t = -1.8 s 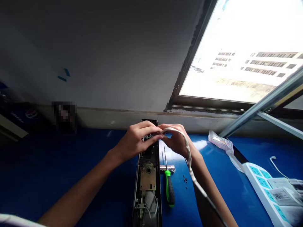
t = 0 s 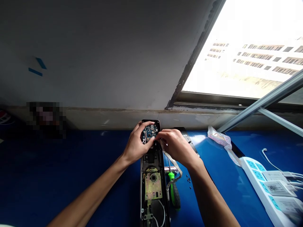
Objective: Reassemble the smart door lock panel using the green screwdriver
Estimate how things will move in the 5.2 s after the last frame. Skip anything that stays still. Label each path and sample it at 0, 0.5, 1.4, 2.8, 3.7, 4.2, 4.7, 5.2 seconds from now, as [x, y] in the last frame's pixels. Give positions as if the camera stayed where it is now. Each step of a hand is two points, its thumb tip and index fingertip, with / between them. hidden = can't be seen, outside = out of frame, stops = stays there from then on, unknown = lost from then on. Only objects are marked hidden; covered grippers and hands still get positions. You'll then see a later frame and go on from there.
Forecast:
white wrapped connector cable: [179, 169] [173, 172] [196, 165] [187, 158] [182, 170] [193, 168] [197, 157] [186, 156]
black metal lock back plate: [192, 147] [192, 147] [210, 175] [211, 195] [163, 206] [159, 205] [157, 202] [157, 201]
left hand: [154, 137]/[155, 124] [150, 136]/[155, 124] [197, 168]/[196, 172] [169, 144]/[172, 142] [145, 146]/[139, 160] [151, 145]/[143, 157] [155, 146]/[144, 156] [152, 143]/[141, 155]
right hand: [162, 139]/[155, 144] [167, 144]/[161, 136] [193, 167]/[202, 161] [189, 161]/[186, 162] [167, 157]/[163, 149] [173, 161]/[172, 152] [177, 154]/[174, 152] [178, 153]/[175, 150]

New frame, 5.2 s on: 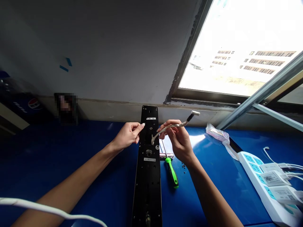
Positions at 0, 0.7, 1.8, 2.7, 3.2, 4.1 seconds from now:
white wrapped connector cable: [171, 125] [164, 133] [176, 152] [162, 145] stops
black metal lock back plate: [149, 164] [149, 163] [149, 165] [148, 163] [152, 157] [152, 157]
green and black screwdriver: [169, 163] [169, 163] [169, 163] [169, 163] [171, 163] [210, 138]
left hand: [149, 124]/[139, 135] [147, 122]/[139, 133] [148, 132]/[142, 123] [147, 131]/[147, 117] [164, 168]/[170, 152] [175, 154]/[176, 148]
right hand: [168, 127]/[165, 127] [152, 136]/[151, 136] [154, 142]/[154, 140] [161, 143]/[159, 133] [169, 165]/[172, 160] [215, 124]/[219, 120]

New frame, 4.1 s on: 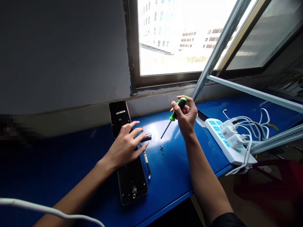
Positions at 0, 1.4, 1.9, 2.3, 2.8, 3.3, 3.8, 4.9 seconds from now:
green and black screwdriver: [173, 117] [171, 123] [170, 123] [170, 124] [168, 125] [172, 123] [176, 120] [117, 95]
small black screw: hidden hidden hidden hidden [163, 149] [162, 148] [160, 145] [125, 119]
left hand: [146, 142]/[148, 136] [160, 150]/[160, 151] [158, 150]/[161, 150] [160, 149]/[160, 150] [159, 150]/[161, 150] [163, 153]/[161, 149] [161, 146]/[159, 148] [130, 126]/[129, 118]
right hand: [172, 103]/[177, 99] [165, 112]/[168, 108] [164, 112]/[167, 109] [163, 113]/[166, 109] [159, 116]/[164, 112] [165, 111]/[170, 108] [173, 106]/[179, 105] [121, 100]/[120, 68]

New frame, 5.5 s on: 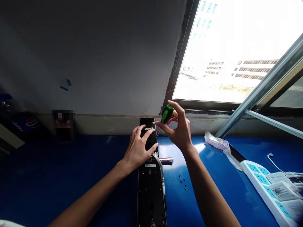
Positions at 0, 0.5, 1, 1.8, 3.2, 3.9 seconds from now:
green and black screwdriver: [164, 121] [163, 122] [163, 124] [166, 125] [161, 123] [185, 138]
left hand: [156, 144]/[154, 130] [157, 147]/[153, 128] [157, 148]/[154, 130] [158, 148]/[155, 133] [158, 148]/[156, 135] [168, 153]/[170, 146]
right hand: [158, 123]/[167, 101] [169, 114]/[167, 100] [165, 118]/[165, 103] [165, 119]/[167, 106] [162, 124]/[161, 103] [183, 137]/[183, 122]

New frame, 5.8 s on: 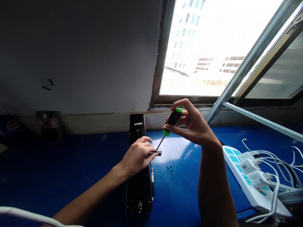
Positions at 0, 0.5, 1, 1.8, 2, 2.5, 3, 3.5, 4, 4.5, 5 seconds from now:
green and black screwdriver: [168, 129] [170, 117] [130, 129] [122, 133] [122, 134] [120, 134] [122, 134] [124, 134] [121, 135] [124, 132] [124, 136]
small black screw: [156, 151] [147, 139] [128, 146] [125, 147] [117, 149] [114, 149] [116, 148] stops
left hand: [158, 155]/[158, 156] [150, 141]/[148, 141] [133, 148]/[132, 145] [130, 154]/[131, 146] [130, 153]/[131, 143] [131, 153]/[129, 139] stops
right hand: [166, 129]/[172, 112] [170, 114]/[185, 95] [133, 129]/[130, 103] [126, 134]/[117, 113] [123, 137]/[117, 115] [130, 126]/[117, 110] [127, 128]/[120, 115] [125, 127]/[122, 114] [127, 125]/[118, 111] [127, 126]/[122, 109] [123, 130]/[120, 117]

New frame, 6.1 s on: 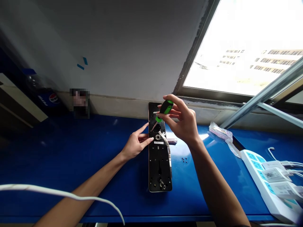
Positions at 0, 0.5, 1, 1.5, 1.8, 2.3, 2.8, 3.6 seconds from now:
green and black screwdriver: [160, 117] [192, 133] [195, 134] [198, 124] [193, 127] [190, 140] [195, 157] [202, 180]
small black screw: hidden hidden [197, 156] [179, 150] [172, 149] [172, 161] [180, 179] [188, 197]
left hand: [155, 138]/[149, 122] [173, 145]/[178, 141] [186, 154]/[185, 154] [174, 154]/[177, 149] [169, 149]/[170, 147] [171, 159]/[171, 158] [165, 196]/[177, 166] [166, 187]/[174, 174]
right hand: [159, 116]/[162, 98] [188, 132]/[186, 122] [191, 134]/[190, 123] [199, 120]/[199, 102] [194, 124]/[197, 102] [186, 141]/[199, 103] [189, 158]/[208, 129] [194, 181]/[222, 165]

